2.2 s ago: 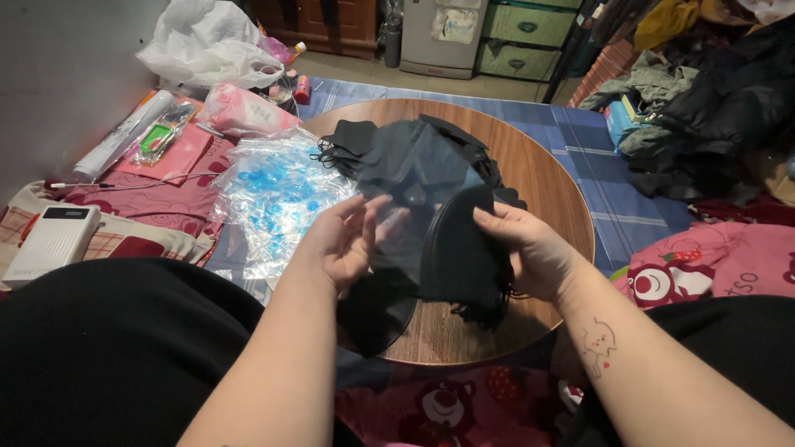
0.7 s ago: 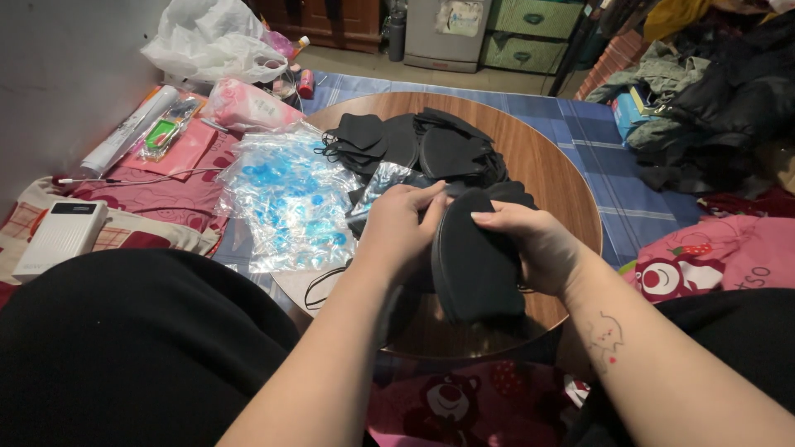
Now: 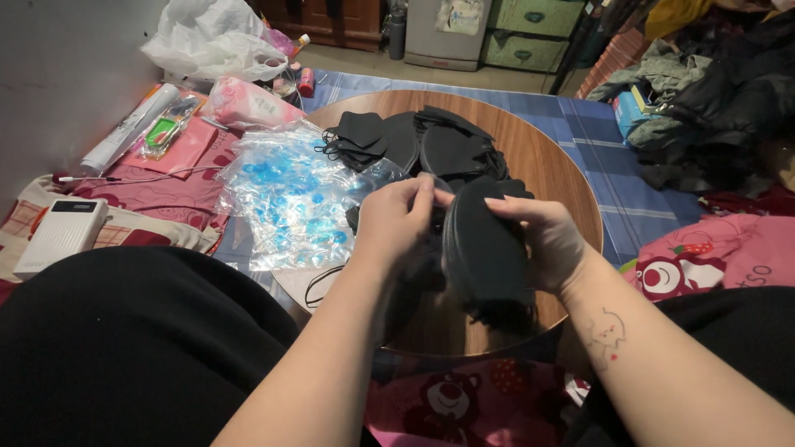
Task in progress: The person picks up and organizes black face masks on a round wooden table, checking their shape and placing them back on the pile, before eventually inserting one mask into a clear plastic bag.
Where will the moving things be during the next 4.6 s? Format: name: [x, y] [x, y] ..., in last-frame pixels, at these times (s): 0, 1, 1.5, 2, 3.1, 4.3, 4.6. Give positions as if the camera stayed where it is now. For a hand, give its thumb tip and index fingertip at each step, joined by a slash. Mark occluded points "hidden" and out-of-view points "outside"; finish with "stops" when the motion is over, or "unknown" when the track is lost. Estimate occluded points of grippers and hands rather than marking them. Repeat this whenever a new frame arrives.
stack of black face masks: [488, 252] [511, 237] [469, 255] [479, 245] [462, 240] [481, 239] [477, 244]
clear plastic bag: [395, 192] [391, 191] [389, 193] [393, 195] [405, 193] [431, 189] [447, 194]
left hand: [435, 183]/[452, 199] [438, 187]/[447, 182] [439, 190]/[449, 190] [428, 183]/[446, 194] [384, 139]/[401, 156] [421, 163]/[426, 173] [439, 169]/[444, 192]
right hand: [488, 208]/[469, 203] [510, 178]/[485, 187] [477, 211]/[458, 206] [476, 195]/[458, 196] [465, 202]/[456, 163] [474, 191]/[466, 183] [460, 208]/[450, 222]

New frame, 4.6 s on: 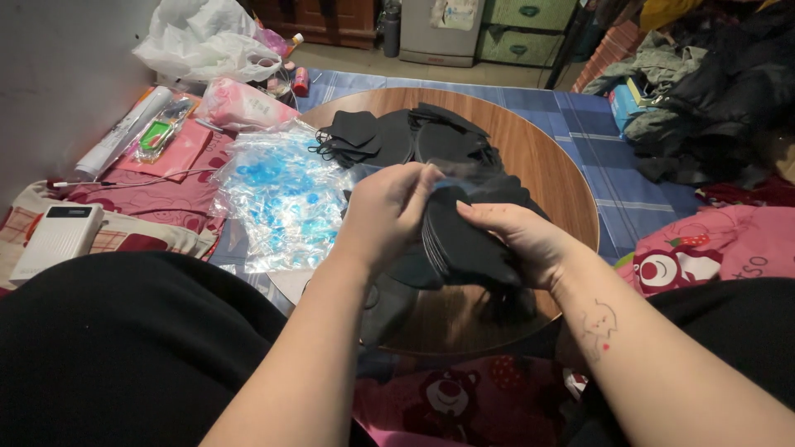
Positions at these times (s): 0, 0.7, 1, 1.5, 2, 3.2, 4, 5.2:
stack of black face masks: [472, 242] [500, 255] [492, 253] [523, 241] [498, 236] [488, 238] [478, 219] [462, 199]
clear plastic bag: [441, 192] [442, 201] [442, 202] [452, 204] [460, 201] [445, 198] [453, 197] [453, 186]
left hand: [433, 168]/[438, 191] [442, 174]/[452, 191] [446, 173]/[455, 191] [449, 180]/[460, 195] [456, 175]/[468, 180] [474, 196]/[485, 203] [451, 168]/[464, 162] [513, 242]/[510, 218]
right hand: [455, 206]/[445, 221] [487, 214]/[467, 221] [479, 211]/[450, 205] [506, 187]/[448, 191] [477, 194]/[452, 206] [479, 196]/[470, 200] [482, 186]/[465, 191] [477, 201]/[483, 187]

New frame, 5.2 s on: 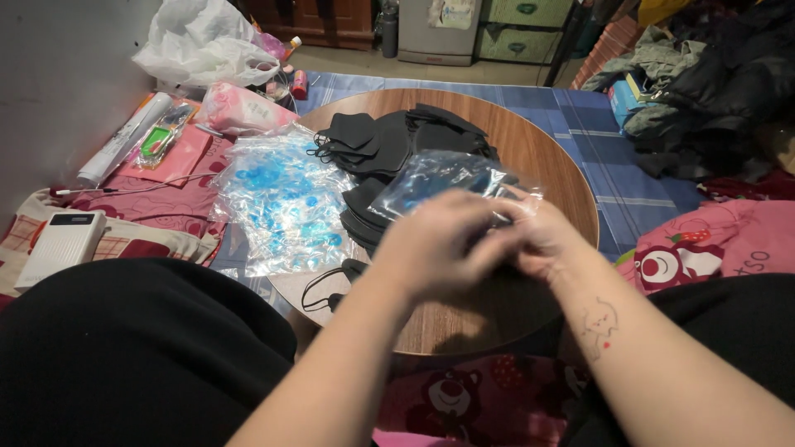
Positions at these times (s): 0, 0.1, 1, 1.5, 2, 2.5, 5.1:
stack of black face masks: [460, 199] [472, 205] [448, 235] [408, 207] [423, 174] [447, 222] hidden
clear plastic bag: [450, 186] [466, 193] [455, 235] [427, 201] [424, 168] [444, 209] hidden
left hand: [509, 241]/[506, 217] [456, 193]/[456, 179] [465, 221]/[444, 223] [404, 185]/[398, 189] [411, 172]/[413, 174] [449, 195]/[433, 199] [205, 146]/[231, 151]
right hand: [475, 200]/[480, 186] [482, 200]/[484, 185] [448, 239]/[443, 212] [519, 159]/[519, 157] [451, 190]/[458, 188] [470, 190]/[471, 177] unknown

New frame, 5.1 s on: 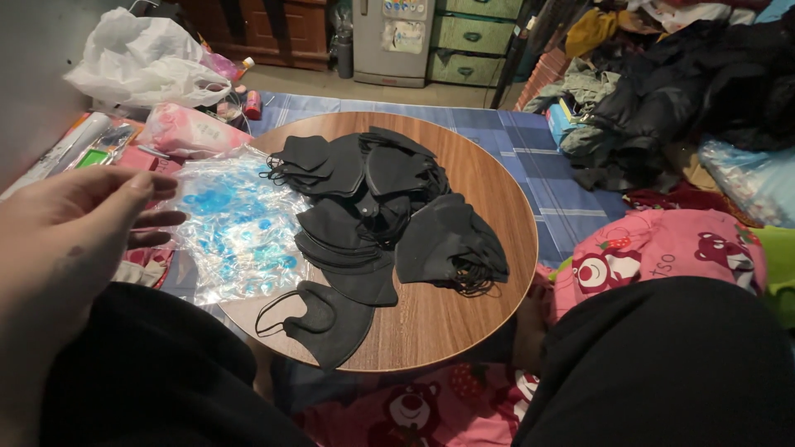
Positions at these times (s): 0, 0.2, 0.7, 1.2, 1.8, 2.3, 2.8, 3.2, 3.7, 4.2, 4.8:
black face mask: [395, 170] [395, 170] [395, 170] [395, 170] [395, 170] [394, 180] [396, 226] [396, 230] [397, 230] [400, 233] [406, 206]
left hand: [148, 177]/[176, 180] [167, 183]/[186, 186] [205, 201]/[221, 220] [303, 280]/[293, 283] [331, 293]/[305, 300] [340, 303]/[309, 306] [343, 308]/[310, 313] [345, 307]/[314, 311] [347, 300]/[323, 302] [350, 299]/[330, 299] [359, 192]/[351, 233]

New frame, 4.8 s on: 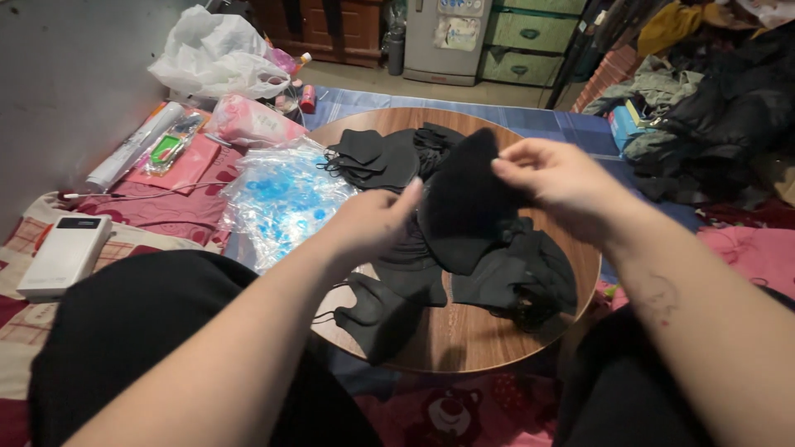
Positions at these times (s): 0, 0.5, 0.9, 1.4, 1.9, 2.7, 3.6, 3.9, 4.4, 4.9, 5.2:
black face mask: [467, 205] [436, 233] [436, 225] [430, 226] [426, 227] [418, 227] [425, 232] [426, 232] [426, 233] [437, 228] [433, 243]
black face mask: [499, 273] [499, 273] [499, 273] [499, 273] [499, 273] [509, 267] [508, 269] [511, 270] [533, 239] [520, 197] [471, 243]
left hand: [427, 186]/[411, 228] [433, 202]/[424, 215] [414, 190]/[414, 209] [411, 202]/[410, 223] [412, 202]/[401, 235] [412, 206]/[413, 225] [412, 213]/[414, 231] [415, 214]/[416, 234] [414, 215]/[416, 235] [424, 204]/[429, 226] [462, 185]/[464, 223]
right hand: [494, 170]/[491, 167] [441, 209]/[441, 205] [460, 223]/[466, 222] [513, 293]/[551, 254] [515, 295]/[549, 261] [538, 258]/[540, 236] [504, 277]/[524, 242] [514, 253]/[525, 241] [536, 229]/[562, 214] [526, 182]/[524, 187] [476, 233]/[478, 231]

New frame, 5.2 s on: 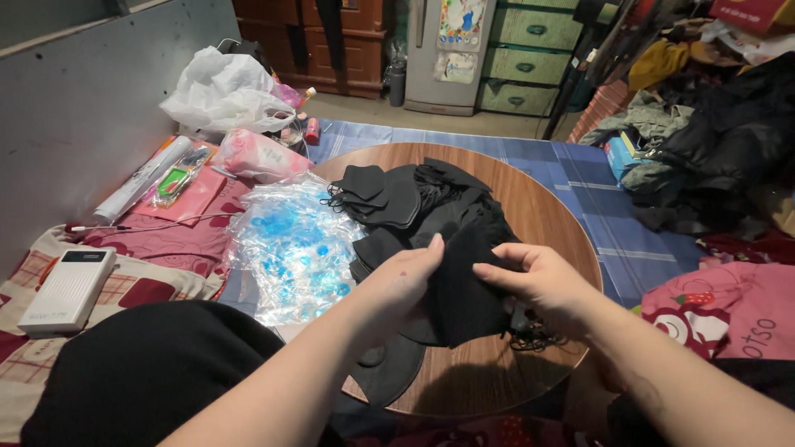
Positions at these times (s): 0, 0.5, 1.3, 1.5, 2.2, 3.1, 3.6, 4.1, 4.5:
black face mask: [470, 286] [470, 291] [455, 295] [450, 276] [447, 286] [452, 288] [449, 290] [445, 289] [435, 300]
black face mask: [527, 302] [527, 302] [527, 302] [527, 302] [527, 302] [527, 302] [515, 291] [533, 218] [470, 302]
left hand: [460, 228]/[462, 262] [462, 255]/[466, 282] [453, 265]/[450, 280] [414, 252]/[417, 266] [422, 263]/[425, 275] [424, 268]/[426, 279] [431, 271]/[430, 284] [420, 259]/[426, 271] [466, 250]/[473, 276]
right hand: [475, 270]/[477, 268] [470, 274]/[473, 272] [464, 284]/[467, 273] [478, 283]/[482, 285] [511, 289]/[534, 254] [529, 251]/[546, 245] [507, 281]/[527, 266] [552, 195]/[556, 198] [466, 270]/[469, 264]

